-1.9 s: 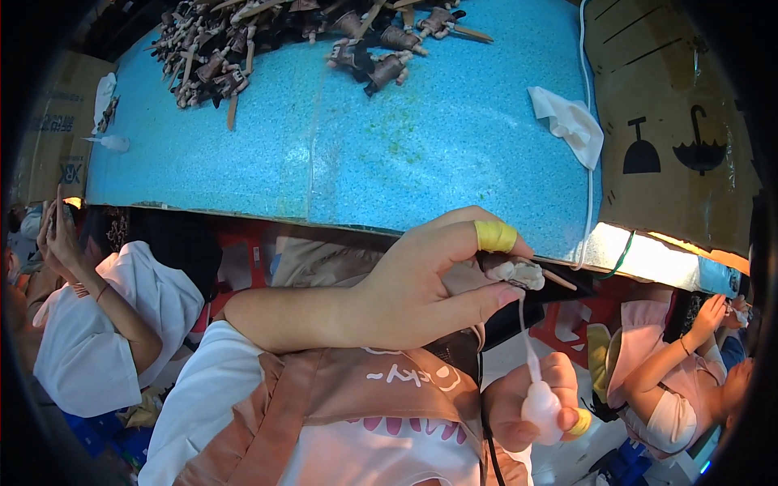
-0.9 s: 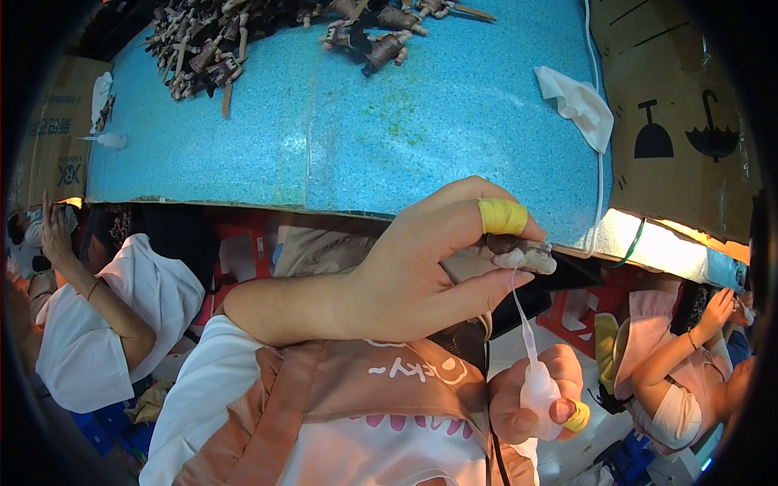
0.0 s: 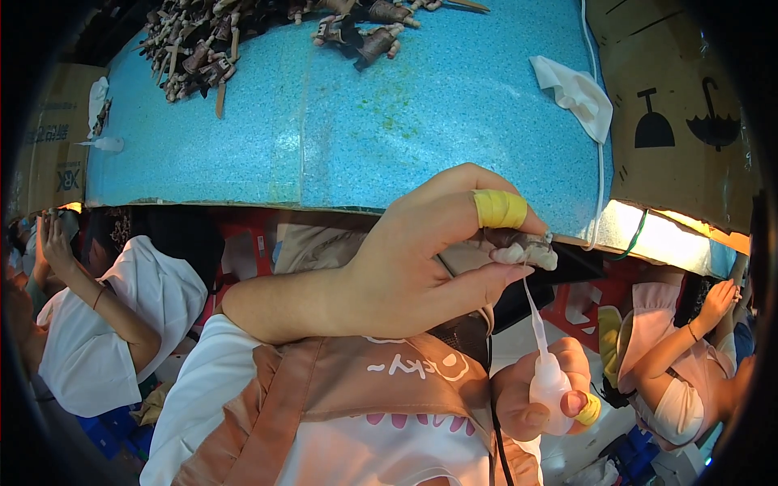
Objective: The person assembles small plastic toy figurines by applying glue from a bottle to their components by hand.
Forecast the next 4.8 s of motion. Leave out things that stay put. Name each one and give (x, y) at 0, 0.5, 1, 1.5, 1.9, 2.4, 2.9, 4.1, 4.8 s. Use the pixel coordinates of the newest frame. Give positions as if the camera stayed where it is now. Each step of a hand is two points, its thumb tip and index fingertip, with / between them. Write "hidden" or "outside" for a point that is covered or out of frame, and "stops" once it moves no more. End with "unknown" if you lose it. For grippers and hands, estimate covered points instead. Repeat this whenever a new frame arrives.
translucent glue bottle with long nozzle: (550, 390) (558, 391) (562, 390) (551, 389) (551, 388) (590, 224) (573, 142) stops
brown toy figurine with sword: hidden (513, 244) (511, 235) (511, 239) (498, 226) (479, 208) (464, 192) (519, 291) (517, 307)
small beige figurine part: hidden hidden hidden hidden hidden hidden hidden (546, 300) (531, 318)
right hand: (531, 407)/(567, 395) (538, 413)/(570, 397) (546, 410)/(572, 393) (530, 405)/(565, 393) (532, 402)/(566, 389) (568, 229)/(600, 206) (626, 198)/(662, 207) (541, 305)/(567, 307) (521, 322)/(546, 325)

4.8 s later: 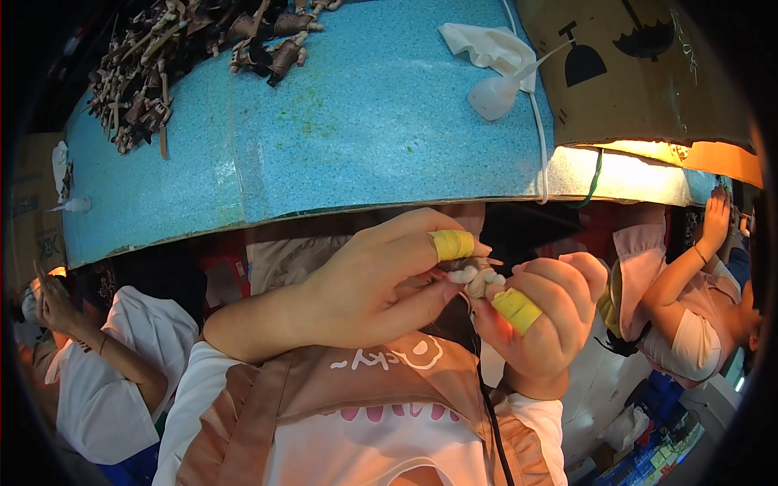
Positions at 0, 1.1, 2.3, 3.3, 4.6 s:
brown toy figurine with sword: (468, 276) (464, 269) (476, 275) (481, 280) (447, 278)
small beige figurine part: (486, 284) (478, 269) (485, 250) (490, 253) (454, 299)
left hand: (453, 294)/(477, 248) (452, 282)/(475, 244) (460, 337)/(480, 231) (454, 345)/(481, 233) (439, 299)/(468, 218)
right hand: (479, 290)/(502, 288) (480, 279)/(499, 264) (455, 337)/(497, 237) (465, 342)/(499, 233) (461, 303)/(470, 267)

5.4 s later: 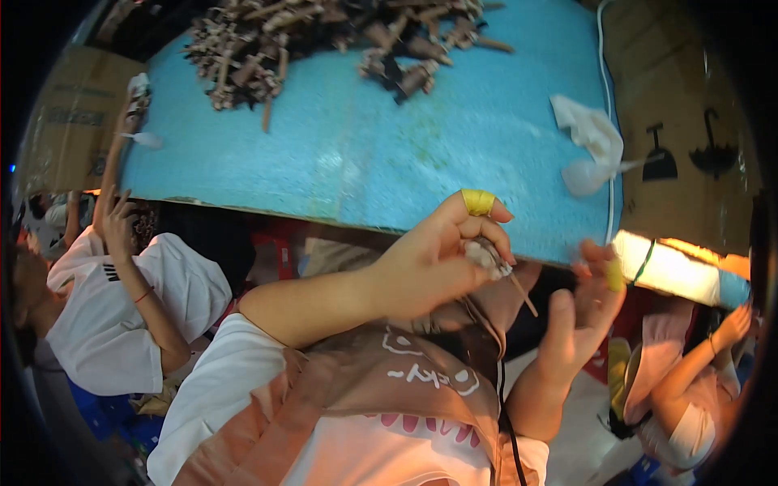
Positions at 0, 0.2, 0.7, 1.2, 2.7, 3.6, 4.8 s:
translucent glue bottle with long nozzle: (586, 177) (586, 177) (586, 177) (587, 295) (538, 397) (553, 397) (555, 395)
brown toy figurine with sword: (489, 256) (455, 187) hidden hidden hidden hidden hidden
brown toy figurine with sword: (381, 67) (381, 67) (411, 112) (451, 182) (524, 272) (519, 268) (518, 261)
left hand: (483, 278)/(506, 223) (464, 156)/(474, 171) (381, 95)/(359, 78) (431, 158)/(473, 136) (500, 294)/(535, 257) (505, 292)/(534, 253) (513, 297)/(539, 240)
right hand: (552, 293)/(603, 247) (575, 211)/(620, 180) (551, 197)/(590, 166) (580, 309)/(599, 258) (536, 428)/(555, 409) (548, 429)/(567, 411) (550, 421)/(567, 404)

